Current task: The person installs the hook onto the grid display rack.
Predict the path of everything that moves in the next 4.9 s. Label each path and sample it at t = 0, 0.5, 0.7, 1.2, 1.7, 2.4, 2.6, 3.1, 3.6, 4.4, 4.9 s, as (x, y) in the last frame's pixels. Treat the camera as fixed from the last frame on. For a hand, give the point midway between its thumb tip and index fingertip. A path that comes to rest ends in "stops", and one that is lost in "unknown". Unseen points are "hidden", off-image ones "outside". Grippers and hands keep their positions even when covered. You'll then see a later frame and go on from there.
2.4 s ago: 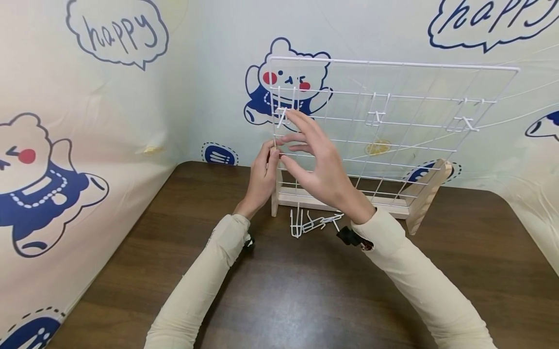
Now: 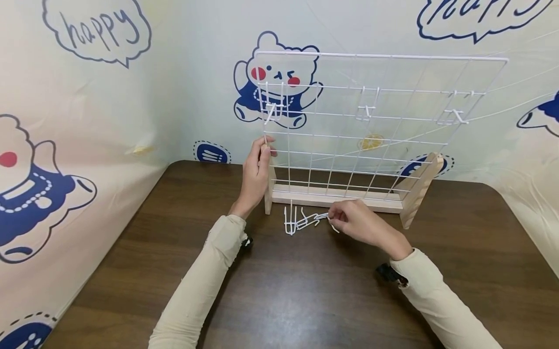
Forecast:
white wire hook: (321, 218) (325, 216) (327, 216) (330, 217) (337, 221) (336, 220) (337, 223) (332, 225) (336, 228) (337, 217) (337, 217)
right hand: (322, 220) (329, 228) (338, 226) (335, 228) (331, 216) (326, 216) (326, 217) (324, 222) (323, 223) (327, 215) (328, 213)

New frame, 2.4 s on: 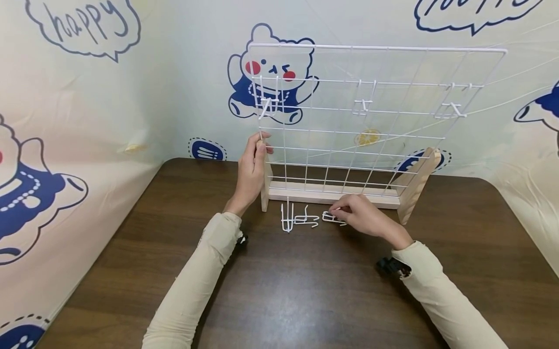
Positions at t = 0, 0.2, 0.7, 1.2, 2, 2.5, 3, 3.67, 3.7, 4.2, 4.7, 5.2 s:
white wire hook: (333, 217) (333, 220) (329, 222) (333, 225) (334, 214) (333, 214) (347, 209) (367, 197) (368, 196) (382, 186) (392, 170) (392, 164)
right hand: (323, 213) (322, 214) (321, 219) (320, 220) (323, 212) (325, 209) (339, 205) (358, 200) (359, 199) (372, 190) (384, 174) (388, 166)

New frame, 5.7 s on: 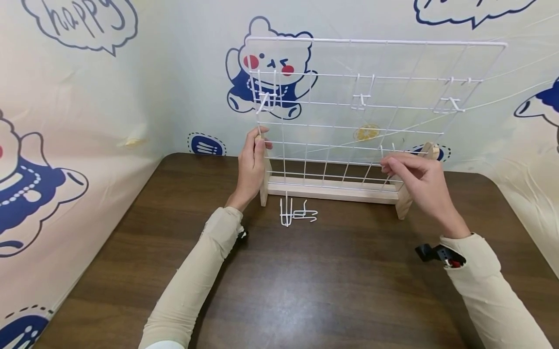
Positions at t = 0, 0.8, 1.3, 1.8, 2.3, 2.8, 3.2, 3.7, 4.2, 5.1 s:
white wire hook: (305, 214) (305, 214) (305, 214) (305, 214) (305, 214) (305, 214) (304, 214) (304, 219) (317, 220) (308, 219)
right hand: (379, 164) (373, 177) (359, 187) (338, 192) (312, 192) (292, 197) (299, 205) (305, 220) (312, 216) (301, 215)

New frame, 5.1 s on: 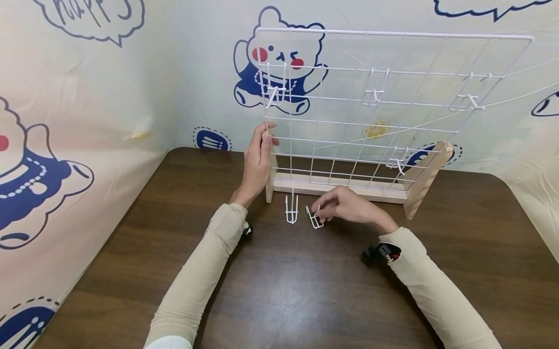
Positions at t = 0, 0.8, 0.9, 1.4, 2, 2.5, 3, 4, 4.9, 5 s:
white wire hook: (315, 217) (317, 205) (316, 202) (326, 181) (334, 171) (341, 163) (348, 155) stops
right hand: (308, 213) (307, 203) (308, 200) (316, 186) (321, 178) (329, 172) (334, 165) (330, 169) (316, 191) (314, 192)

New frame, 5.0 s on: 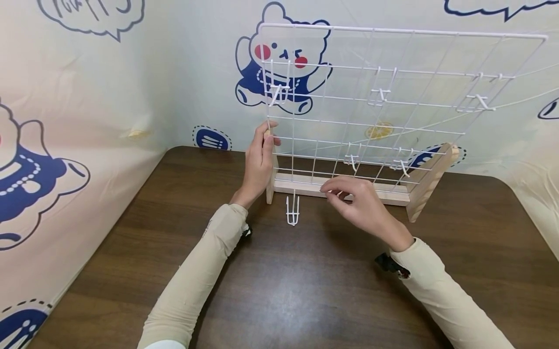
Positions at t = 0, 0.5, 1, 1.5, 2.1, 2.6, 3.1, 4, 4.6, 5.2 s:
white wire hook: (293, 211) (293, 211) (293, 211) (292, 212) (291, 213) (291, 214) (292, 212) (296, 207) (296, 204) (299, 192)
right hand: (316, 194) (303, 197) (288, 196) (281, 203) (282, 206) (281, 209) (283, 206) (286, 198) (284, 192) (287, 186)

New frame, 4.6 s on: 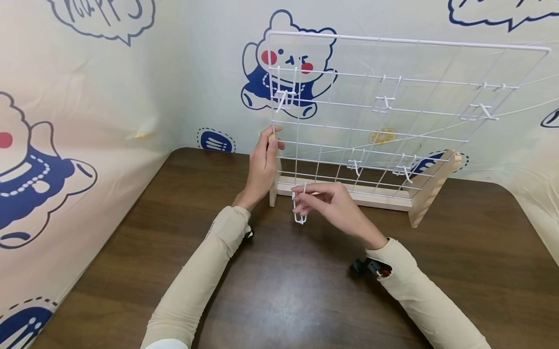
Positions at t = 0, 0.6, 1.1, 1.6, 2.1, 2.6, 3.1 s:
white wire hook: (300, 207) (302, 196) (307, 173) (304, 168) (302, 175) stops
right hand: (288, 196) (291, 189) (292, 180) (288, 179) (288, 189) (289, 186) (297, 184)

